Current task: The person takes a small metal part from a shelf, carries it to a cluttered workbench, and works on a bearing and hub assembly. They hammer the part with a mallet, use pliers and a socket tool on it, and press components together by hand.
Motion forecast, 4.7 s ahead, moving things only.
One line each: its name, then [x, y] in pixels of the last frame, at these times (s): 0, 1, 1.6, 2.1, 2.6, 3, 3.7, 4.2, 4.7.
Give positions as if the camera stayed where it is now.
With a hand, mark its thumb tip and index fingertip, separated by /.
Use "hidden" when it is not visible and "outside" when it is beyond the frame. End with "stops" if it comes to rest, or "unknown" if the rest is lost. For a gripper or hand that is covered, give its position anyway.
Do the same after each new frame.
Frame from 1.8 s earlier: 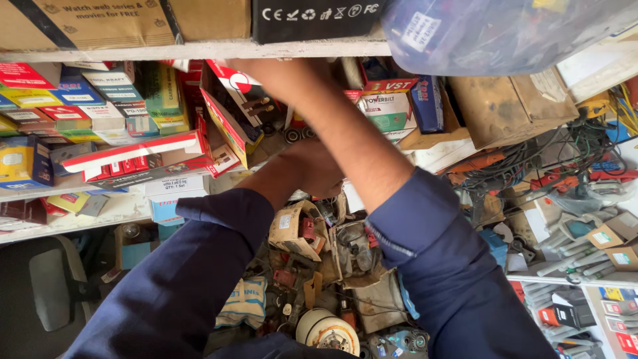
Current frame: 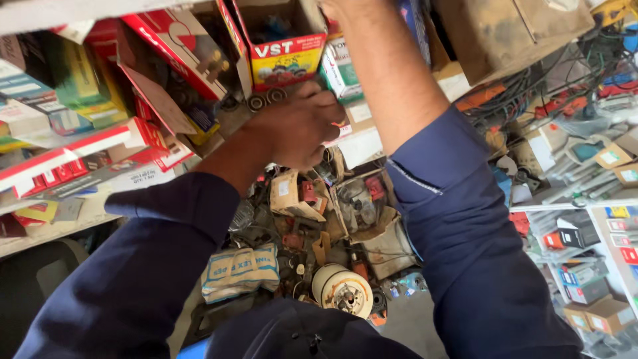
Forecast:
new ball bearing, initially plastic-wrapped: hidden hidden hidden [330, 89] [388, 274] [411, 346] outside outside outside
loose dark ball bearing: [256, 103] [256, 103] [256, 103] [256, 103] [256, 103] [312, 174] [386, 268] outside outside
left hand: [327, 153]/[339, 141] [339, 142]/[339, 122] [325, 157]/[301, 148] [330, 154]/[357, 131] [340, 162]/[356, 136] [294, 139]/[282, 79] [405, 287]/[407, 269] outside outside

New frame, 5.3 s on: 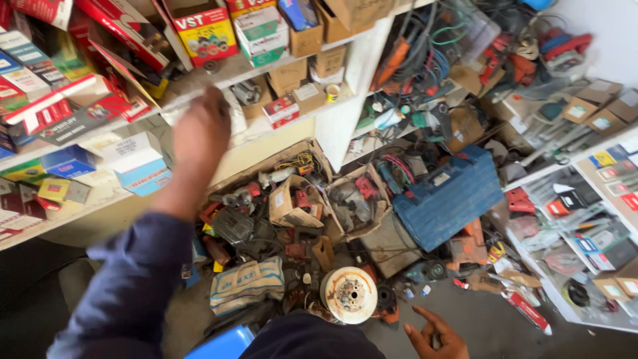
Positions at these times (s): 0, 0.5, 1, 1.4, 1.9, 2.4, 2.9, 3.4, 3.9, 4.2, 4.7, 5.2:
loose dark ball bearing: [319, 214] [196, 76] [196, 76] [196, 76] hidden hidden hidden hidden hidden hidden hidden hidden
bearing in clear plastic packet: hidden hidden hidden [166, 65] [312, 209] outside outside outside outside outside stops
left hand: [240, 92]/[231, 87] [171, 50]/[179, 47] [176, 87]/[166, 83] [181, 63]/[173, 54] [306, 217]/[320, 209] outside outside outside outside outside outside outside
right hand: [399, 316]/[411, 292] [379, 303]/[389, 283] [379, 304]/[384, 287] [381, 309]/[387, 291] [398, 329]/[388, 321] outside outside outside outside outside outside outside

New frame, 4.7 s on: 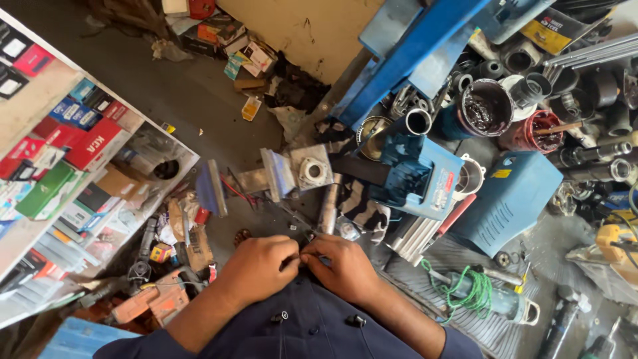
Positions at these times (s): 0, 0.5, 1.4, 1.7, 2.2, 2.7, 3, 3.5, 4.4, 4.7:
new ball bearing, initially plastic-wrapped: [301, 259] [297, 237] [292, 220] [315, 174] [315, 173] [315, 178] [318, 173] [260, 190] [254, 190] [255, 191]
square metal bearing housing: [313, 171] [313, 171] [313, 171] [313, 171] [318, 175] [319, 177] [320, 175] [258, 191] [251, 191] [252, 191]
steel vise handle: hidden hidden hidden hidden hidden hidden hidden hidden [176, 148] [183, 181]
left hand: [298, 262]/[292, 257] [289, 249]/[288, 240] [293, 225]/[293, 217] [314, 174]/[316, 166] [316, 168]/[315, 158] [315, 174]/[307, 153] [319, 168]/[311, 151] [178, 165]/[185, 173] [96, 139]/[156, 183] [152, 166]/[192, 192]
right hand: [309, 259]/[308, 255] [306, 235]/[296, 232] [324, 230]/[327, 211] [314, 198]/[330, 167] [306, 188]/[322, 162] [307, 189]/[320, 163] [308, 187]/[321, 162] [262, 208]/[265, 174] [253, 210]/[253, 176] [254, 211]/[255, 176]

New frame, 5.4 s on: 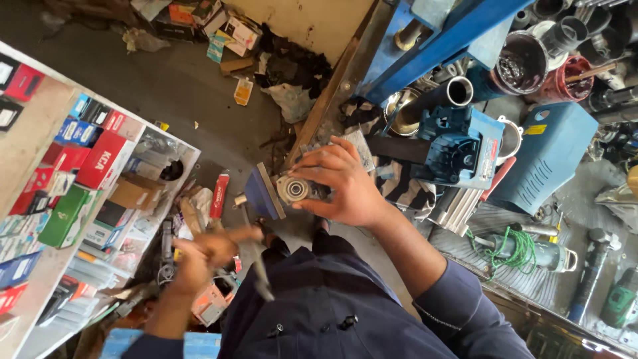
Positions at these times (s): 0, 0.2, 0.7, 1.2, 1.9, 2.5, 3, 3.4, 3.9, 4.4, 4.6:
steel vise handle: [259, 269] [230, 200] [216, 146] [229, 195] [246, 201] [246, 180] [247, 178] [267, 226] [268, 228] [268, 229] [266, 221]
left hand: [178, 219]/[218, 246] [182, 151]/[226, 195] [161, 164]/[212, 201] [130, 203]/[191, 236] [221, 168]/[239, 209] [177, 149]/[225, 186] [179, 154]/[232, 191] [232, 209]/[268, 241] [294, 235]/[287, 247] [296, 235]/[298, 255] [294, 226]/[295, 239]

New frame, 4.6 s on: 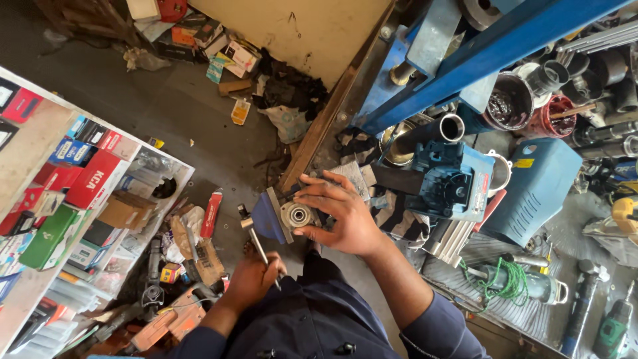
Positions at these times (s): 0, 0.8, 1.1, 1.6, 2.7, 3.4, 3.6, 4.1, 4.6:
steel vise handle: [259, 249] [271, 256] stops
steel-headed hammer: [582, 303] [582, 303] [582, 303] [582, 303] [325, 216] [251, 232] [256, 230] [275, 224] [267, 217]
left hand: [288, 255]/[288, 267] [295, 257]/[296, 250] [396, 251]/[393, 220] [394, 231]/[401, 217] [389, 308]/[369, 259] [283, 259]/[261, 239] [281, 255]/[260, 237] [287, 252]/[268, 239] [287, 250]/[265, 235]
right hand: [298, 235]/[299, 200] [371, 278]/[382, 277] [455, 251]/[467, 240] [570, 241]/[582, 238] [350, 272]/[369, 244] [301, 233]/[300, 199] [303, 232]/[297, 199] [311, 230]/[297, 198] [303, 233]/[301, 199]

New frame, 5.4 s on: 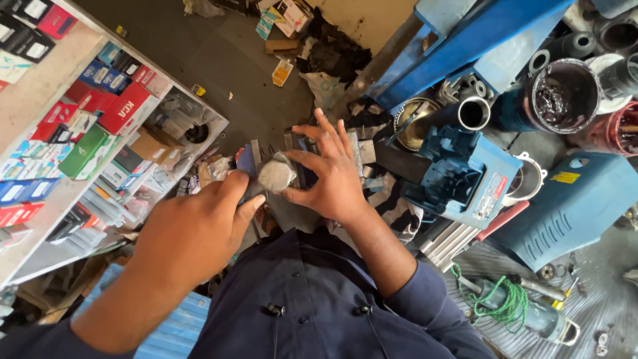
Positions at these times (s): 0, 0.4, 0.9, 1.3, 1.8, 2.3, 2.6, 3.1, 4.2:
steel-headed hammer: [273, 177] [262, 177] [208, 208] [236, 221] [270, 227] [263, 242] [255, 234] [214, 193] [271, 155]
dark metal socket driver: hidden hidden hidden hidden hidden hidden [591, 85] [311, 171] hidden
left hand: [253, 207]/[233, 189] [255, 210]/[239, 194] [215, 228]/[213, 236] [243, 252]/[238, 227] [265, 265]/[267, 229] [278, 287]/[270, 269] [259, 284]/[256, 260] [215, 230]/[214, 230] [211, 238]/[182, 210]
right hand: [291, 193]/[288, 159] [281, 192]/[283, 157] [325, 254]/[328, 233] [350, 247]/[370, 251] [534, 103]/[549, 88] [473, 59]/[492, 37] [589, 90]/[616, 72] [310, 178]/[307, 166] [291, 175]/[281, 168]

